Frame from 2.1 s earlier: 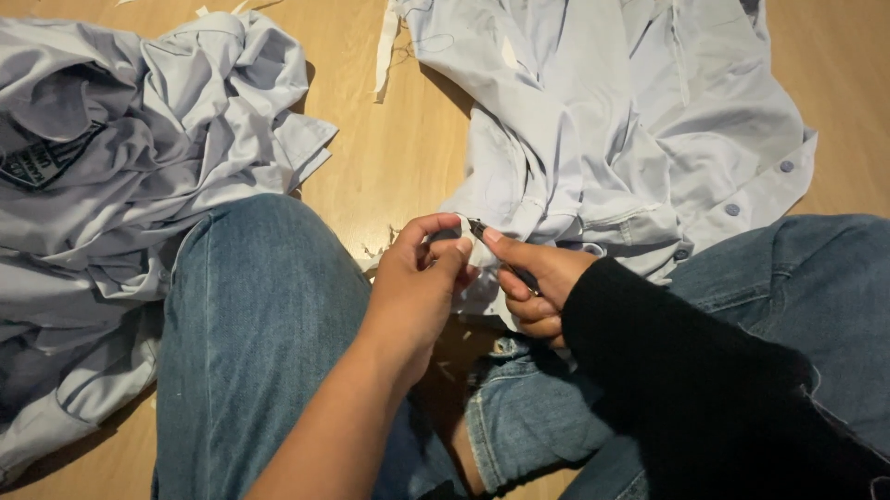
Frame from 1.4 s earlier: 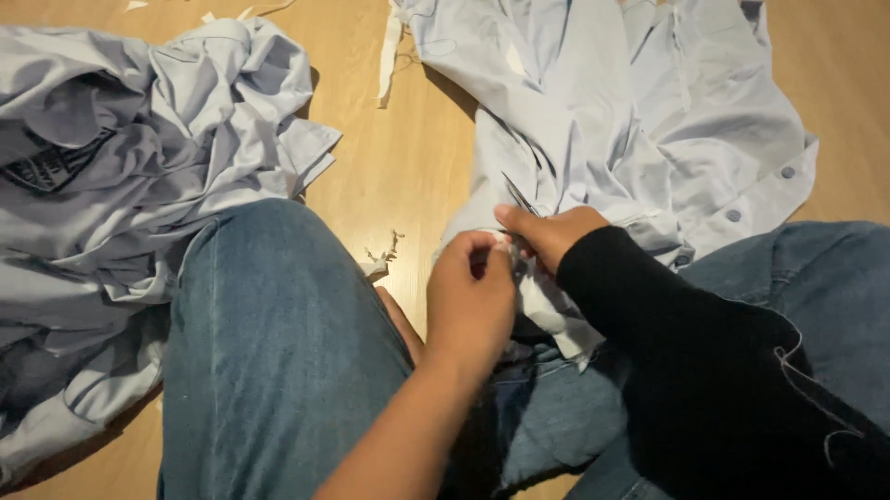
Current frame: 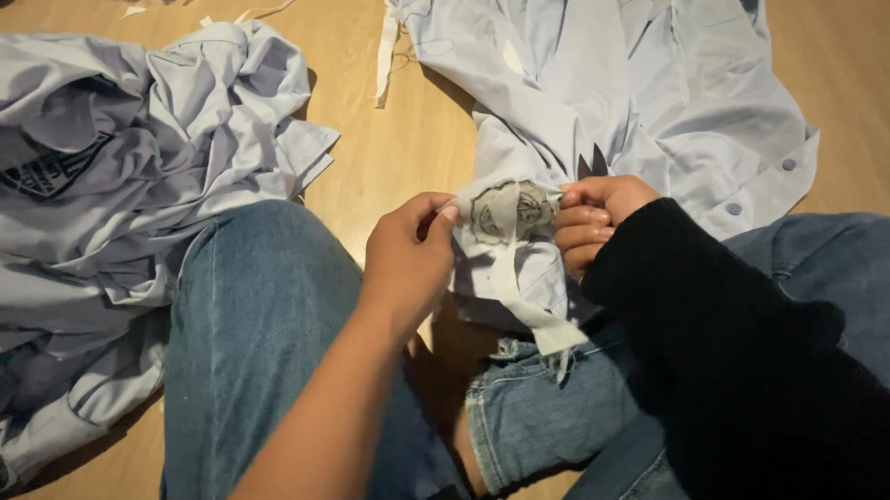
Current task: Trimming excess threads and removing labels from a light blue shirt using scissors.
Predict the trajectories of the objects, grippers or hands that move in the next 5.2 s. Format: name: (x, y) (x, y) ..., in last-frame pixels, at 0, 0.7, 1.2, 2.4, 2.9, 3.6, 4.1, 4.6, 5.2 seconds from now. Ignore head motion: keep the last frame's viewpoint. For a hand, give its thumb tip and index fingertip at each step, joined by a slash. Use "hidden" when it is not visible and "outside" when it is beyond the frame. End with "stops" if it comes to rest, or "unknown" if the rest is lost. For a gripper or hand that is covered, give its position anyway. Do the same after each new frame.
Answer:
small metal thread snips: (592, 172) (589, 184) (558, 200) (503, 200) (491, 192) (515, 240) (492, 220) (520, 234) (497, 248)
light blue shirt with round badge: (612, 153) (617, 141) (610, 143) (593, 149) (594, 150) (584, 153) (584, 156) (580, 154) (575, 157)
left hand: (449, 212)/(462, 206) (434, 214)/(446, 200) (461, 212)/(435, 241) (388, 199)/(399, 206) (470, 213)/(450, 214) (431, 212)/(430, 209) (438, 209)/(415, 216) (451, 227)/(424, 212) (447, 226)/(427, 204)
right hand: (562, 192)/(573, 200) (525, 158)/(554, 207) (490, 217)/(528, 220) (475, 205)/(485, 212) (472, 211)/(488, 211) (514, 195)/(493, 279) (470, 250)/(468, 238) (518, 181)/(477, 256) (485, 218)/(493, 281)

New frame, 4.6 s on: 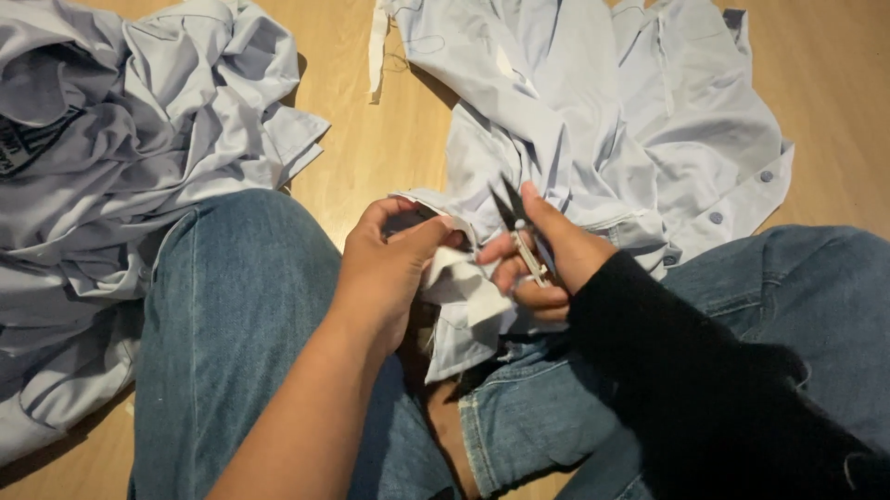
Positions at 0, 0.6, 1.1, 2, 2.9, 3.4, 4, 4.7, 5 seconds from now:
small metal thread snips: (524, 236) (498, 250) (488, 249) (479, 253) (477, 244) (475, 248) (490, 240) stops
left hand: (455, 226)/(425, 209) (452, 225)/(430, 201) (451, 230)/(430, 202) (456, 230)/(431, 207) (453, 235)/(434, 210) (437, 220)/(431, 216) stops
right hand: (526, 183)/(479, 257) (487, 218)/(492, 283) (472, 222)/(488, 276) (460, 217)/(479, 277) (463, 207)/(472, 266) (444, 217)/(473, 271) (480, 226)/(506, 271) (470, 217)/(492, 271) (479, 221)/(497, 277)

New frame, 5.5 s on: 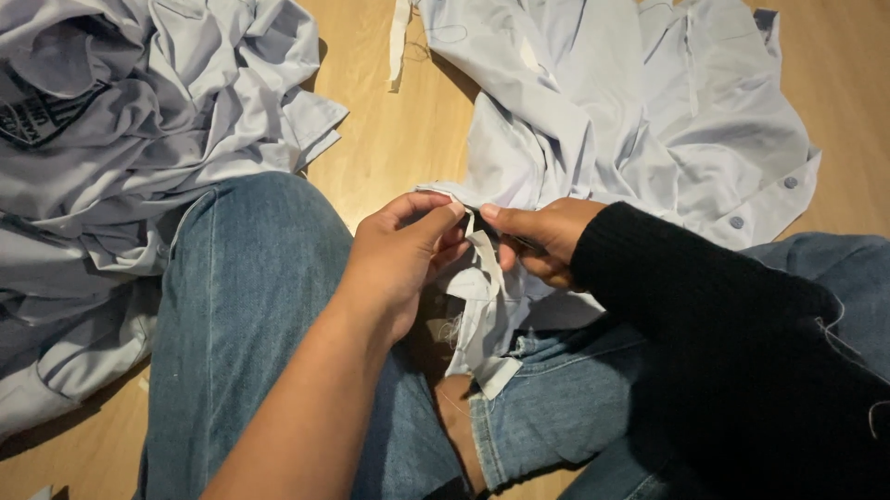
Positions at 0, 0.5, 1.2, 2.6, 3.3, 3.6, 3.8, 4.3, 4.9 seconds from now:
small metal thread snips: (501, 231) (500, 234) (494, 236) (495, 184) (502, 222) (500, 237) (494, 231) (503, 251) (486, 234)
left hand: (465, 206)/(458, 205) (461, 211)/(455, 207) (461, 216)/(450, 210) (472, 234)/(468, 211) (444, 196)/(440, 205) (445, 195)/(437, 193) (440, 198)/(435, 195) (432, 196)/(432, 193) (436, 204)/(437, 198)
right hand: (487, 211)/(505, 263) (478, 213)/(501, 264) (470, 209)/(484, 265) (463, 207)/(508, 237) (488, 194)/(493, 258) (491, 214)/(490, 276) (481, 207)/(481, 267) (485, 242)/(505, 289) (474, 210)/(485, 266)

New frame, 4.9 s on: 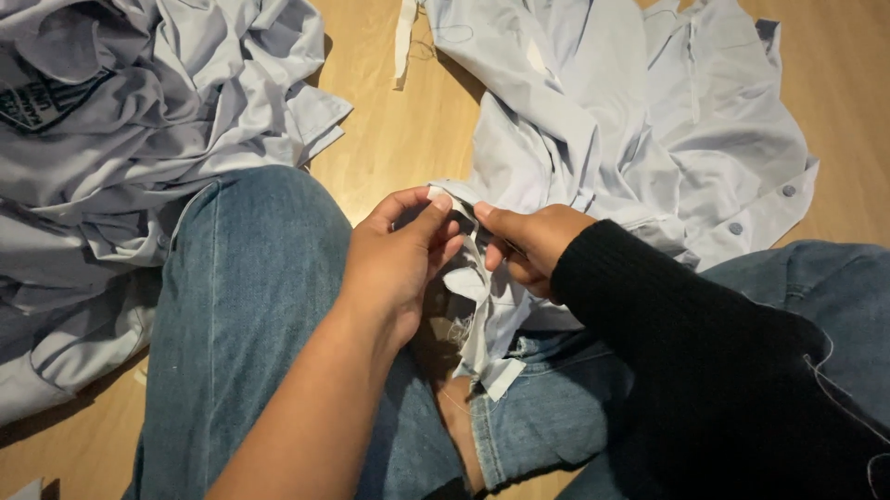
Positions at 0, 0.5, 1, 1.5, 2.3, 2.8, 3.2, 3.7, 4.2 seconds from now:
small metal thread snips: (492, 233) (492, 228) (486, 228) (483, 228) (478, 229) (479, 231) (487, 238) (478, 174) (533, 171)
light blue shirt with round badge: (612, 156) (611, 150) (609, 150) (608, 152) (610, 153) (607, 151) (611, 151) (617, 145) (631, 150)
left hand: (443, 201)/(444, 196) (443, 201)/(442, 196) (442, 202)/(441, 199) (443, 208)/(433, 193) (446, 213)/(428, 187) (444, 216)/(428, 188) (447, 226)/(438, 225) (489, 250)/(483, 246) (500, 219)/(493, 247)
right hand: (481, 209)/(490, 265) (475, 204)/(491, 256) (470, 208)/(485, 253) (472, 202)/(477, 257) (472, 205)/(470, 258) (472, 208)/(484, 258) (474, 208)/(491, 265) (460, 235)/(495, 216) (511, 209)/(524, 205)

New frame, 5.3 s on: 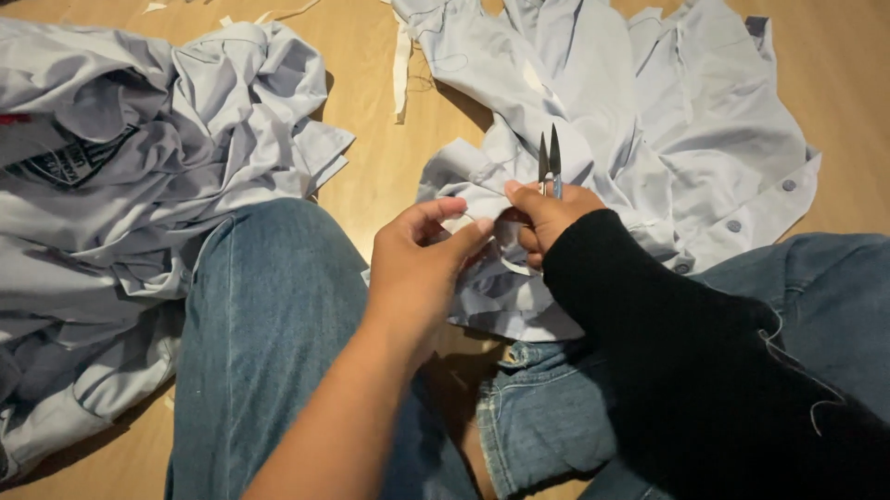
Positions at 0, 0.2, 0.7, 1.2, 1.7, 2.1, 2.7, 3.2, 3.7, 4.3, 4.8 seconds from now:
small metal thread snips: (551, 176) (551, 162) (540, 261) (521, 262) (518, 255) (515, 256) (514, 253) (505, 249) (500, 250) (491, 251) (488, 249)
light blue shirt with round badge: (609, 156) (605, 158) (599, 168) stops
left hand: (492, 233)/(470, 212) (490, 243)/(474, 213) (474, 246)/(459, 209) (478, 244)/(461, 203) (475, 245)/(462, 208) (476, 247)/(462, 210) (470, 225)/(463, 207) (472, 239)/(460, 208) (470, 242)/(448, 208) (473, 253)/(451, 211) (480, 261)/(453, 207)
right hand: (509, 189)/(518, 204) (514, 176)/(529, 186) (529, 212)/(510, 290) (519, 234)/(522, 298) (512, 225)/(520, 286) (509, 226)/(526, 284) (499, 224)/(518, 277) (490, 217)/(510, 275) (484, 222)/(499, 275) (476, 227)/(492, 274) (472, 226)/(486, 275)

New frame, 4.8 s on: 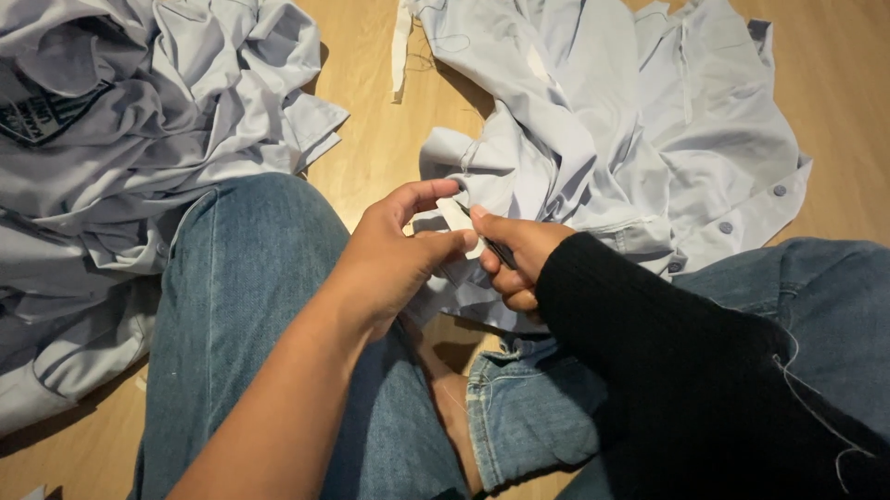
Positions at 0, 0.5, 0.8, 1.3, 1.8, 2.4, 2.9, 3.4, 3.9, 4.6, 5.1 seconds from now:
small metal thread snips: (488, 237) (488, 237) (482, 238) (486, 241) (483, 241) (478, 235) (487, 227) (564, 148) (577, 126) (591, 176) (570, 201)
light blue shirt with round badge: (606, 157) (605, 154) (606, 153) (605, 155) (604, 157) (601, 157) (604, 153) (599, 151) (608, 151) (617, 150) (626, 150)
left hand: (482, 249)/(455, 191) (478, 246)/(450, 186) (482, 248)/(454, 189) (457, 197)/(456, 187) (463, 216)/(457, 186) (467, 223)/(462, 183) (476, 233)/(462, 181) (460, 215)/(469, 205) (493, 207)/(466, 189) (444, 190)/(464, 211) (485, 197)/(502, 203)
right hand: (473, 212)/(485, 264) (471, 218)/(484, 262) (467, 210)/(481, 261) (465, 208)/(481, 259) (463, 214)/(476, 258) (470, 212)/(477, 263) (492, 211)/(512, 288) (526, 174)/(529, 177) (535, 157)/(548, 162) (525, 206)/(565, 196) (518, 209)/(543, 206)

